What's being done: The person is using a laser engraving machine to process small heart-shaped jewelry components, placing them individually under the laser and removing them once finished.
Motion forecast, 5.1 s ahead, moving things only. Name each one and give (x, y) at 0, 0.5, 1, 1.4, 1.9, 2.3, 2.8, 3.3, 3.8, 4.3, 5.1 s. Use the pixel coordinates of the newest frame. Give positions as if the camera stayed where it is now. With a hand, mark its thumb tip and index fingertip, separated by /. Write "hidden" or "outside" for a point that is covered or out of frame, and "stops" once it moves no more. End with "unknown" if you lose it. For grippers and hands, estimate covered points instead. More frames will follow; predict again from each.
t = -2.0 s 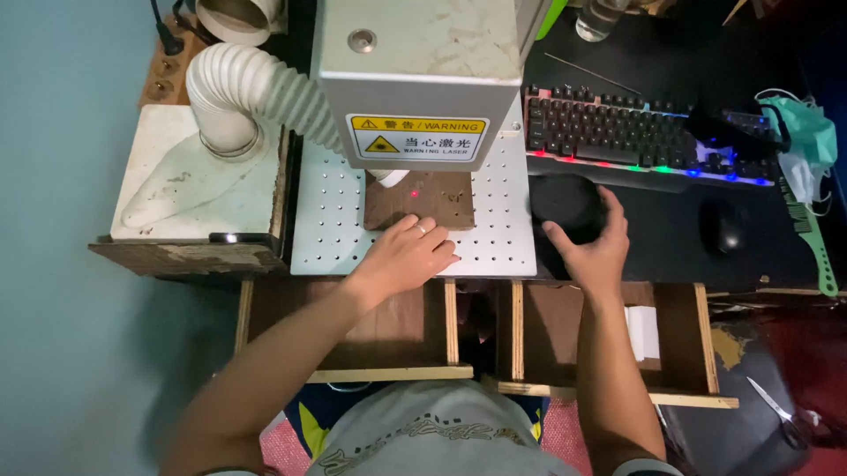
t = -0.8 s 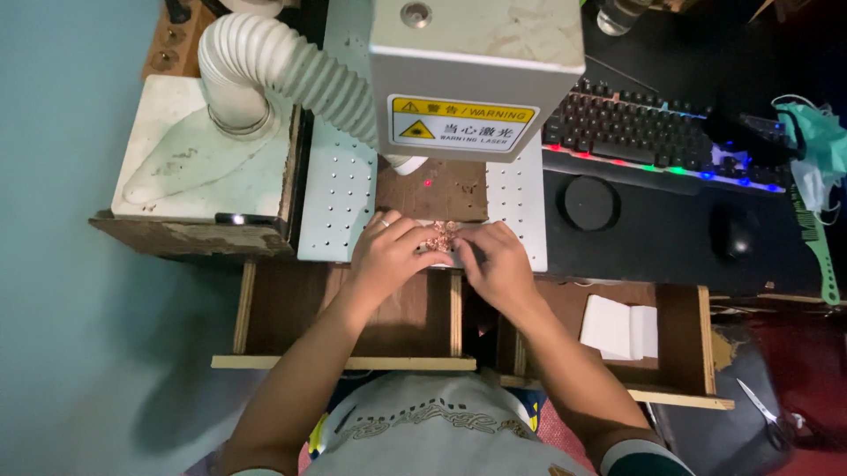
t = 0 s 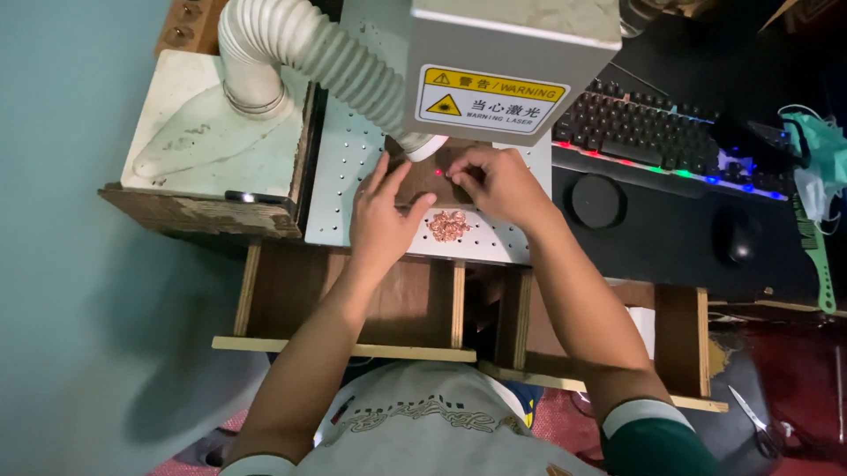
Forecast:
left hand: (431, 194)/(407, 166) (432, 197)/(409, 169) (431, 200)/(407, 171) (431, 198)/(409, 171) (431, 200)/(410, 171) (431, 199)/(410, 172) (431, 199)/(410, 172) (432, 199)/(411, 174) (433, 201)/(410, 175) (432, 200)/(397, 157) (411, 212)/(381, 170)
right hand: (457, 178)/(451, 173) (446, 187)/(435, 185) (444, 179)/(438, 178) (445, 175)/(439, 172) (447, 176)/(441, 172) (448, 171)/(443, 172) (464, 170)/(456, 168) (454, 174)/(441, 170) (457, 169)/(441, 169) (485, 162)/(485, 140) (476, 223)/(491, 173)

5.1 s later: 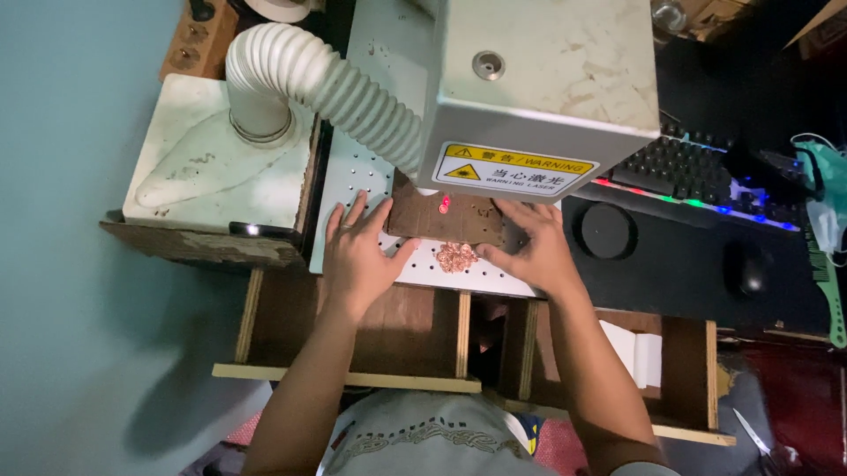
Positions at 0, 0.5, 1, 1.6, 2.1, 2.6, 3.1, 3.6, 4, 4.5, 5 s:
small copper heart charm: (443, 208) (443, 208) (443, 208) (443, 208) (443, 208) (443, 208) (443, 208) (443, 208) (443, 208) (445, 202) (461, 186)
right hand: (483, 255)/(499, 203) (481, 253)/(497, 202) (481, 252)/(495, 202) (483, 252)/(498, 203) (478, 251)/(495, 200) (479, 251)/(498, 200) (479, 252)/(496, 195) (486, 248)/(509, 195) (494, 226)/(512, 187) (442, 206)/(445, 202) (474, 189)/(466, 187)

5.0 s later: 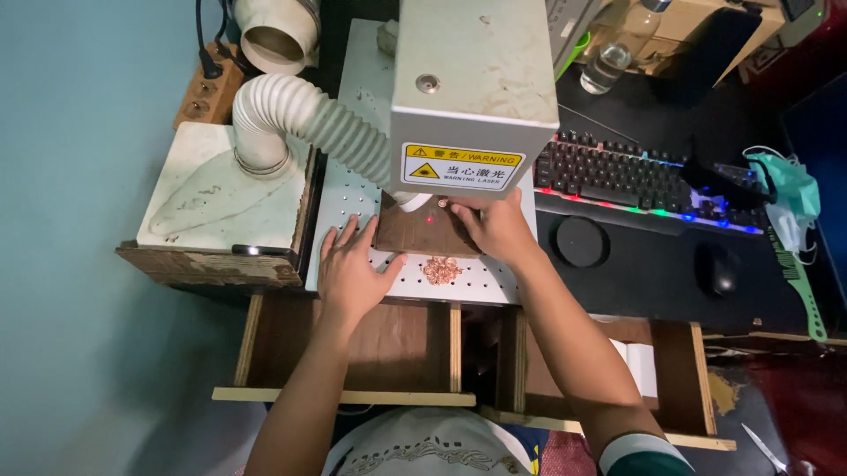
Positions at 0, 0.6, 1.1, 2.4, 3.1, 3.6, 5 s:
small copper heart charm: hidden hidden hidden (454, 243) (443, 248) (435, 242) (431, 224)
left hand: (404, 259)/(372, 220) (406, 258)/(373, 218) (404, 258)/(373, 217) (438, 254)/(429, 241) (438, 252)/(440, 255) (410, 232)/(403, 230) (402, 232)/(385, 217)
right hand: (454, 206)/(447, 204) (462, 266)/(444, 263) (463, 255)/(460, 259) (455, 243)/(450, 236) (448, 249)/(443, 247) (434, 239)/(434, 240) (443, 222)/(436, 221)

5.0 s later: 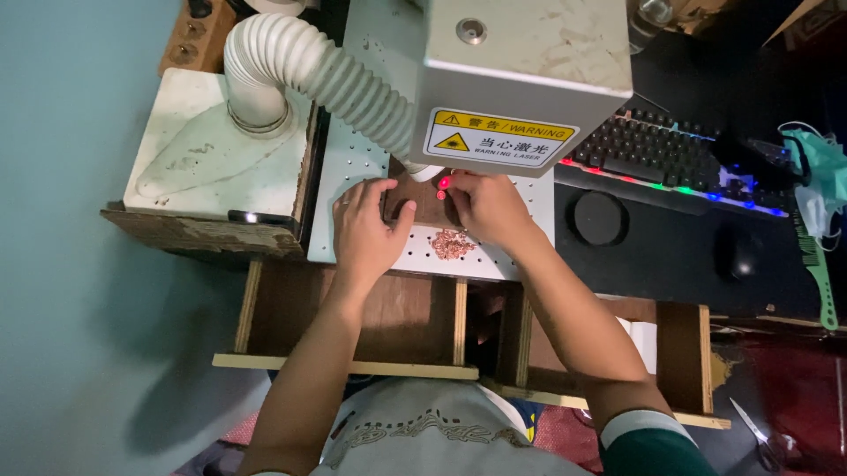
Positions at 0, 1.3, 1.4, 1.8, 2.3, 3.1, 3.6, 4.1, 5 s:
left hand: (410, 203)/(391, 185) (415, 234)/(382, 167) (415, 233)/(382, 167) (416, 234)/(382, 167) (417, 235)/(380, 165) (416, 235)/(379, 164) (417, 236)/(378, 161) (418, 234)/(376, 160) (426, 232)/(373, 159)
right hand: (453, 193)/(445, 191) (487, 216)/(492, 190) (487, 217)/(492, 189) (488, 215)/(493, 188) (488, 215)/(493, 189) (488, 214)/(493, 187) (488, 214)/(494, 187) (489, 214)/(495, 187) (498, 198)/(500, 183)

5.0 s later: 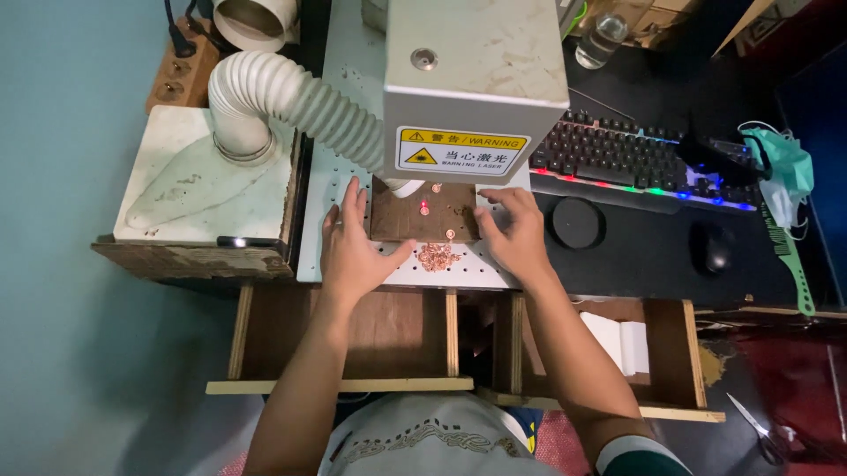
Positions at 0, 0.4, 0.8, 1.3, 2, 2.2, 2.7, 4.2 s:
small copper heart charm: (425, 210) (425, 210) (436, 188) stops
small copper heart charm: (450, 234) (450, 234) (450, 234) (449, 236) (429, 232) (428, 230) (424, 227) (422, 215)
right hand: (478, 209)/(479, 195) (426, 218)/(429, 210) (444, 196)/(443, 194) (450, 251)/(456, 239) (433, 231)/(429, 227) (433, 229)/(428, 228) (428, 221)/(421, 223) (433, 217)/(426, 212)

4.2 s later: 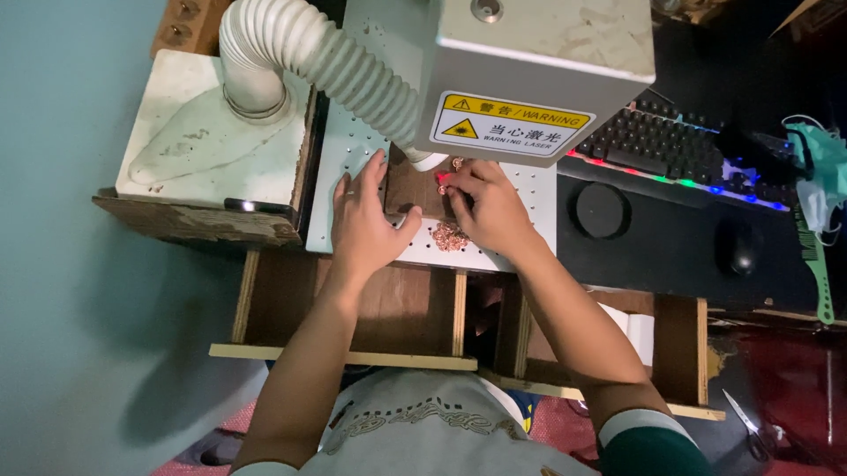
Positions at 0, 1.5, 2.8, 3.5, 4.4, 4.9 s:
left hand: (417, 213)/(383, 152) (424, 220)/(383, 153) (424, 222)/(383, 152) (424, 225)/(372, 147) (415, 201)/(359, 144) (369, 190)/(340, 171)
right hand: (453, 192)/(446, 186) (479, 221)/(496, 180) (479, 221)/(495, 181) (499, 207)/(501, 181) (469, 183)/(463, 176) (441, 177)/(444, 179)

